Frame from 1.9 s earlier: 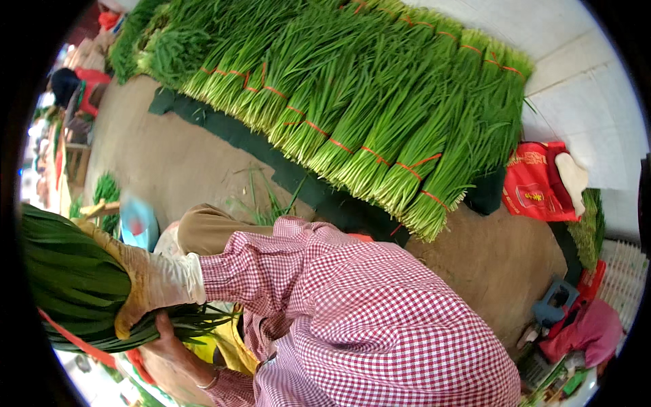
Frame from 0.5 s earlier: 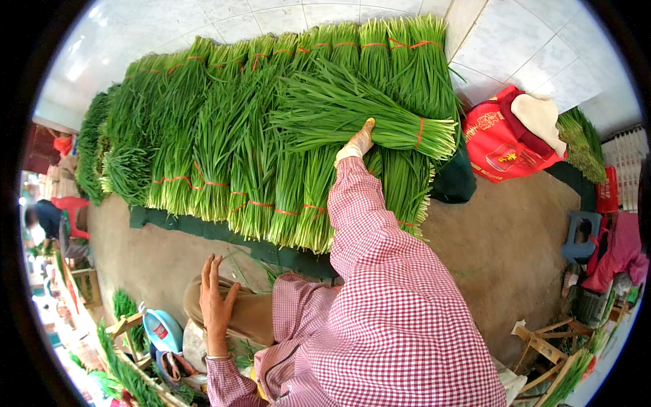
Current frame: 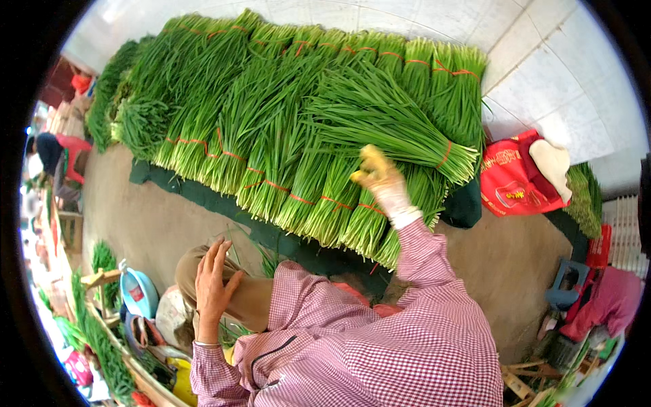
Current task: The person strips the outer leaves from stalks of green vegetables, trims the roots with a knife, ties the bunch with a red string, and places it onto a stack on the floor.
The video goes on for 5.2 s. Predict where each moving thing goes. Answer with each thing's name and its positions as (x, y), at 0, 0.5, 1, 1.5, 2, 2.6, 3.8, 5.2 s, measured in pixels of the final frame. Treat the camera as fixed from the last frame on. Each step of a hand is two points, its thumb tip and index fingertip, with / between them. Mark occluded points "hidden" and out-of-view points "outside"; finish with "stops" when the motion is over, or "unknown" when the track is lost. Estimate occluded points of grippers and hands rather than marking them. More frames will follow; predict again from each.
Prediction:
tied bundle of garlic chives: (392, 124) (387, 117) (387, 118) (373, 119) (373, 120) (374, 117) (376, 118) hidden
left hand: (238, 275)/(226, 243) (239, 280)/(228, 251) (245, 274)/(236, 249) (188, 365)/(175, 352) (227, 394)/(219, 388) (236, 389)/(229, 385) (247, 389)/(240, 384) (249, 368)/(237, 366)
right hand: (354, 177)/(366, 150) (385, 146)/(394, 101) (375, 136)/(388, 105) (380, 76)/(386, 70) (373, 77)/(383, 75) (368, 77)/(373, 77) (385, 73)/(390, 73) (302, 64)/(294, 59)

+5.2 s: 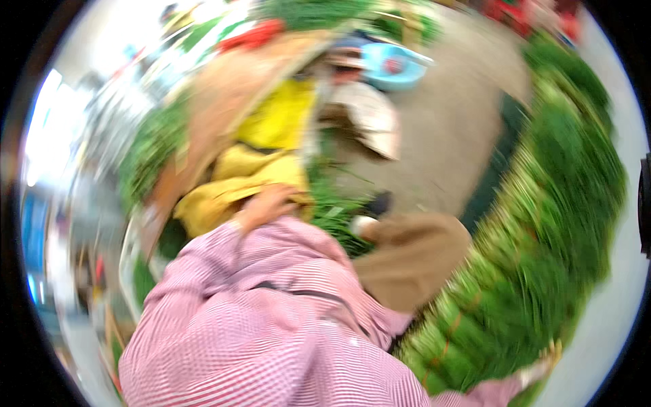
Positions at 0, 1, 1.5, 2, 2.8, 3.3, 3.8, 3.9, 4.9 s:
yellow woven sack: (239, 185) (233, 201) (230, 207) (172, 216) (219, 270) (189, 260) (210, 279) (216, 271) (201, 263)
left hand: (290, 210)/(295, 194) (187, 178)/(180, 171) (210, 213)/(200, 185) (118, 223)/(110, 215) (208, 255)/(194, 243) (151, 219)/(150, 223) (194, 344)/(195, 347) (217, 336)/(216, 336) (202, 233)/(205, 233)
right hand: (550, 348)/(557, 338) (230, 173)/(234, 160) (239, 193)/(236, 183) (211, 218)/(200, 198) (269, 279)/(259, 280) (267, 272)/(253, 272) (271, 286)/(259, 287) (279, 284)/(268, 278) (256, 291)/(248, 289)

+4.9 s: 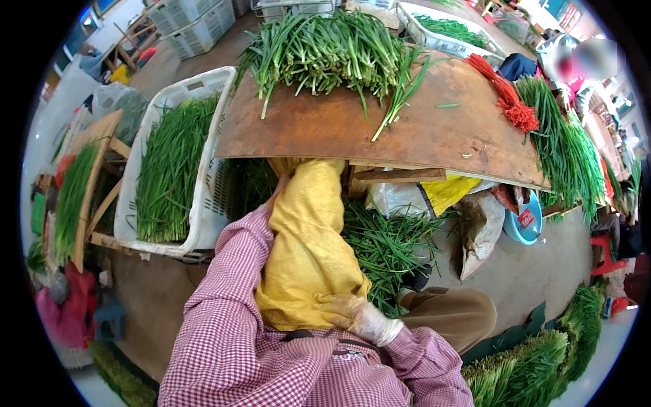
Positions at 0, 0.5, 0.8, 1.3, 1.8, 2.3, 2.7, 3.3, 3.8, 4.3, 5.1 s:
yellow woven sack: (307, 249) (285, 233) stops
few loose garlic chive stalks: (400, 98) (405, 94) (403, 93) (380, 146) (325, 127) (330, 141) (334, 147) (299, 104) (321, 118) (335, 132) (515, 101)
small green leaf scrap: (448, 106) (448, 106) (448, 106) (448, 106) (448, 106) (448, 106) (448, 106) (393, 141) hidden hidden hidden
left hand: (299, 176)/(297, 173) (211, 192)/(214, 187) (270, 196)/(280, 189) (369, 171)/(386, 172) (333, 136)/(347, 128) (347, 154)/(355, 157) (348, 166)/(356, 163) (320, 114)/(336, 111) (355, 149)/(365, 144) (352, 149)/(367, 139) (511, 39)/(478, 13)
right hand: (332, 317)/(322, 303) (384, 142)/(404, 144) (391, 141)/(406, 150) (392, 208)/(382, 210) (380, 222)/(380, 226) (408, 139)/(414, 149) (462, 182)/(459, 170) (416, 131)/(413, 123) (376, 177)/(369, 180) (381, 190)/(366, 190) (496, 165)/(489, 169)

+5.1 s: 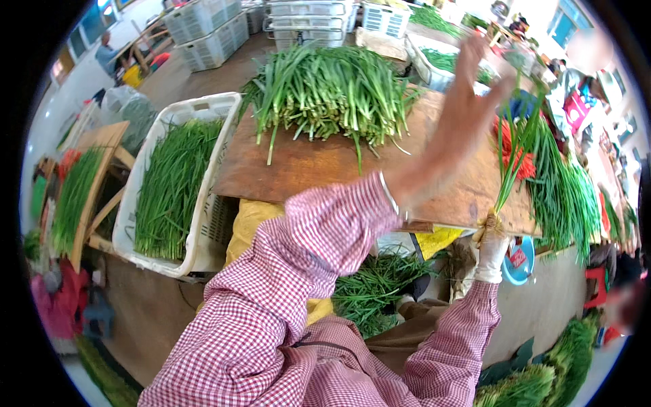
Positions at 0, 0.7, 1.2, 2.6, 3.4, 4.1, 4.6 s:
few loose garlic chive stalks: (514, 153) (473, 167) stops
large untied bunch of garlic chives: hidden hidden (393, 91) (402, 100) (403, 83) (433, 45) (482, 49)
left hand: (513, 108)/(483, 69) (325, 140)/(332, 119) (363, 129)/(378, 96) (357, 131)/(381, 127) (379, 149)/(374, 144) (377, 150)/(374, 143) (432, 221)/(441, 187)
right hand: (488, 217)/(481, 220) (430, 147)/(446, 138) (383, 122)/(406, 113) (396, 141)/(408, 138) (430, 124)/(440, 110) (495, 54)/(482, 32) (540, 127)/(551, 86)

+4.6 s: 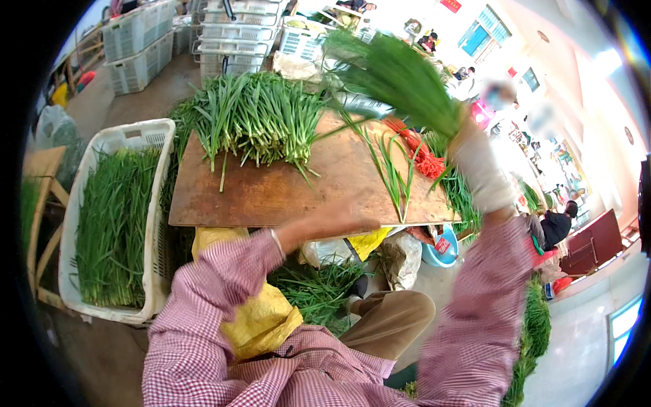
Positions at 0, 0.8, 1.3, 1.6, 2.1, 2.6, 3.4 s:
large untied bunch of garlic chives: (402, 81) (297, 207) (293, 221) (301, 216) (409, 128) (374, 120) (320, 200)
left hand: (369, 218)/(369, 192) (296, 250)/(312, 250) (282, 247)/(285, 241) (300, 240)/(291, 237) (399, 150)/(383, 123) (377, 135)/(360, 107) (339, 118)/(349, 128)
right hand: (446, 135)/(456, 105) (332, 237)/(326, 234) (319, 241)/(310, 237) (305, 252)/(306, 237) (389, 162)/(396, 135) (378, 135)/(363, 122) (345, 149)/(317, 142)

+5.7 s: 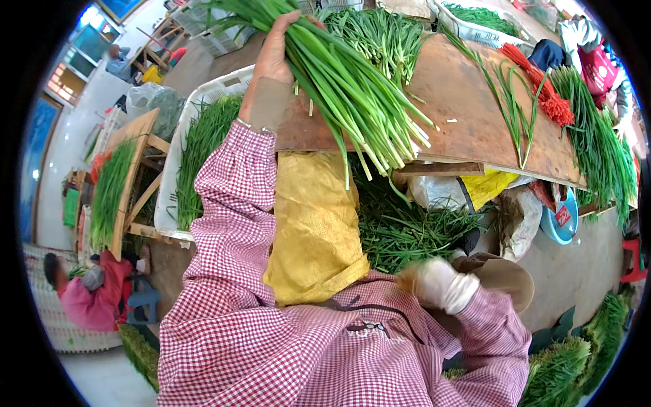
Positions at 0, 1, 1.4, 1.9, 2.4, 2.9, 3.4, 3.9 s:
large untied bunch of garlic chives: (331, 76) (306, 82) (304, 99) (304, 91) (298, 102) (290, 138) (311, 128) (314, 138)
left hand: (298, 14)/(315, 21) (243, 35)/(258, 32) (242, 48)/(256, 35) (253, 51)/(251, 29) (238, 68)/(229, 35) (213, 89)/(235, 55) (243, 85)/(271, 42) (264, 90)/(279, 53)
right hand: (406, 283)/(403, 278) (418, 181)/(413, 160) (408, 160)/(396, 170) (409, 155)/(407, 144) (382, 171)/(389, 181) (415, 176)/(408, 146) (426, 146)/(417, 154) (458, 194)/(449, 192)

